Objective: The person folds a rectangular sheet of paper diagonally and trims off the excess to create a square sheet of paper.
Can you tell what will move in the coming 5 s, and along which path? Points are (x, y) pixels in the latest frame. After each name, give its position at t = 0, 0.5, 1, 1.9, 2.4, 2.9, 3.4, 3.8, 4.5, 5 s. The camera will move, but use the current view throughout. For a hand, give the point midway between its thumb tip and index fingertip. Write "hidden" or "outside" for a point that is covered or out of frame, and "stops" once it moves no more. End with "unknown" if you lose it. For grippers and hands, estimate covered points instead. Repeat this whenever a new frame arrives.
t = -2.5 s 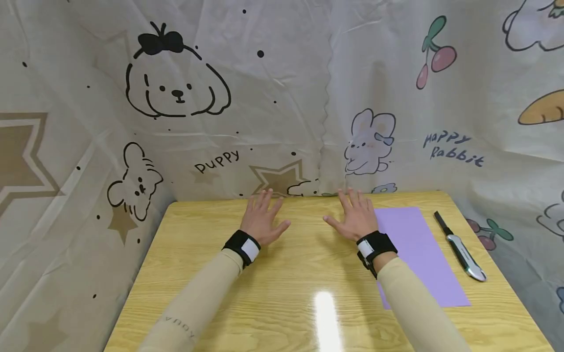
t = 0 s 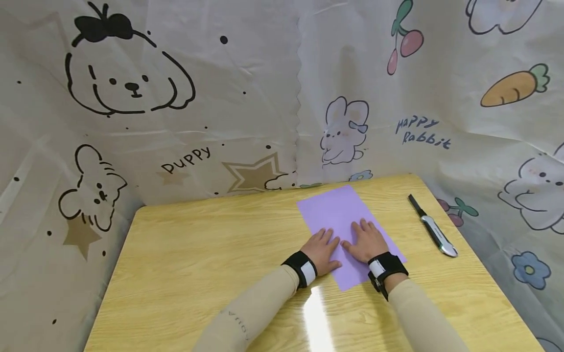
purple sheet of paper: (349, 234) (322, 237) (303, 240) (271, 245) (259, 244) (257, 243) (256, 243) (256, 238) (254, 234) (250, 231)
left hand: (331, 248) (312, 254) (294, 255) (269, 259) stops
right hand: (340, 230) (318, 234) (300, 237) (274, 249) (273, 264) (273, 264) (273, 263) (273, 256) (276, 250) (283, 232)

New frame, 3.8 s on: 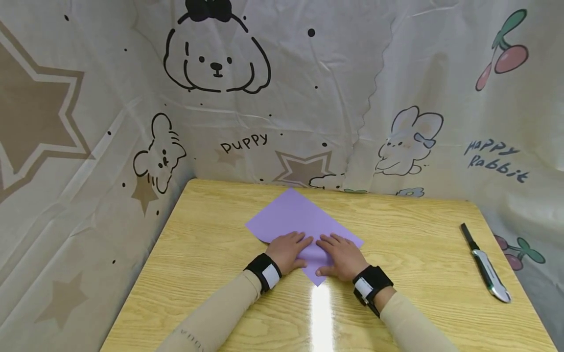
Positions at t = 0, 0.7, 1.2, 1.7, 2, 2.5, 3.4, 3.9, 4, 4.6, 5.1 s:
purple sheet of paper: (304, 232) (302, 228) (300, 223) (300, 221) (302, 218) (299, 217) stops
left hand: (303, 249) (290, 240) (293, 243) (289, 229) (296, 220) (306, 240) stops
right hand: (310, 253) (313, 248) (325, 231) (331, 226) (329, 223) (328, 220) (308, 238) stops

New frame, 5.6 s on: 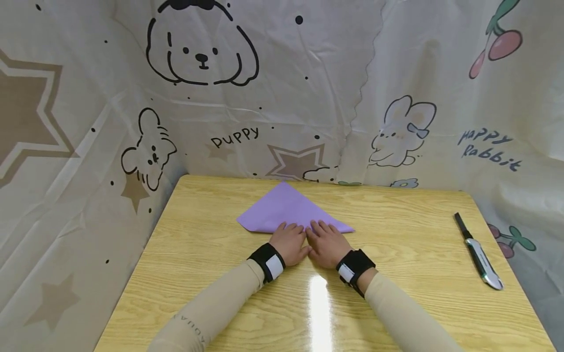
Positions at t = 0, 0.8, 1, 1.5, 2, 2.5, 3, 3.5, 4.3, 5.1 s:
right hand: (301, 236) (300, 238) (300, 238) (302, 238) (306, 238) (309, 237) (313, 236) (318, 236) (327, 234) (340, 231)

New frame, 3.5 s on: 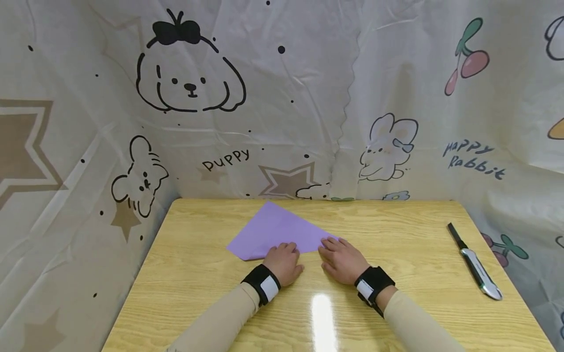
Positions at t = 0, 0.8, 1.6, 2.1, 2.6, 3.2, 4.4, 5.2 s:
left hand: (294, 257) (294, 257) (294, 258) (295, 257) (299, 256) (296, 259) (282, 260) (262, 260)
right hand: (313, 252) (322, 250) (335, 247) (306, 250) (300, 253) stops

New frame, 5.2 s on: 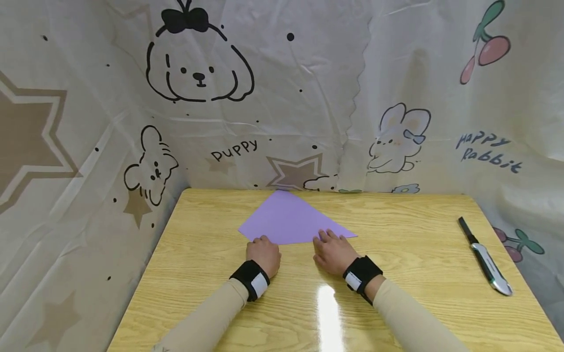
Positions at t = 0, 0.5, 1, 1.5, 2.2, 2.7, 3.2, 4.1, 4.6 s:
purple sheet of paper: (290, 220) (291, 221) (297, 224) (309, 239) (309, 243) (309, 244) (310, 243) (312, 225) (315, 220)
left hand: (269, 250) (268, 241) (289, 238) (290, 236) (283, 226) (282, 224) (284, 222) (276, 209) (277, 209)
right hand: (307, 244) (306, 244) (308, 253) (308, 234) (310, 224) (310, 225) (309, 223) (321, 212) (323, 211)

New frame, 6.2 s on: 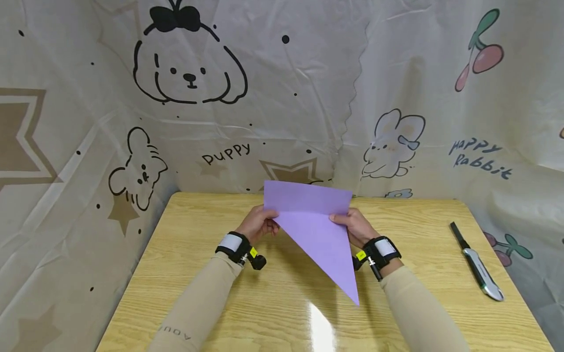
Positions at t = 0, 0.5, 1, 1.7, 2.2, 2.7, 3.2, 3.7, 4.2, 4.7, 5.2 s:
purple sheet of paper: (316, 227) (319, 227) (324, 227) (313, 224) (311, 211) (307, 213) (308, 216) (308, 216) (307, 215) stops
left hand: (274, 212) (273, 211) (273, 206) (280, 211) (292, 208) (296, 213) (300, 215) (297, 216) (295, 215) (292, 214) (290, 213)
right hand: (320, 215) (322, 211) (328, 207) (319, 205) (317, 205) (305, 215) (304, 216) (306, 217) (307, 216) (308, 215) (312, 215)

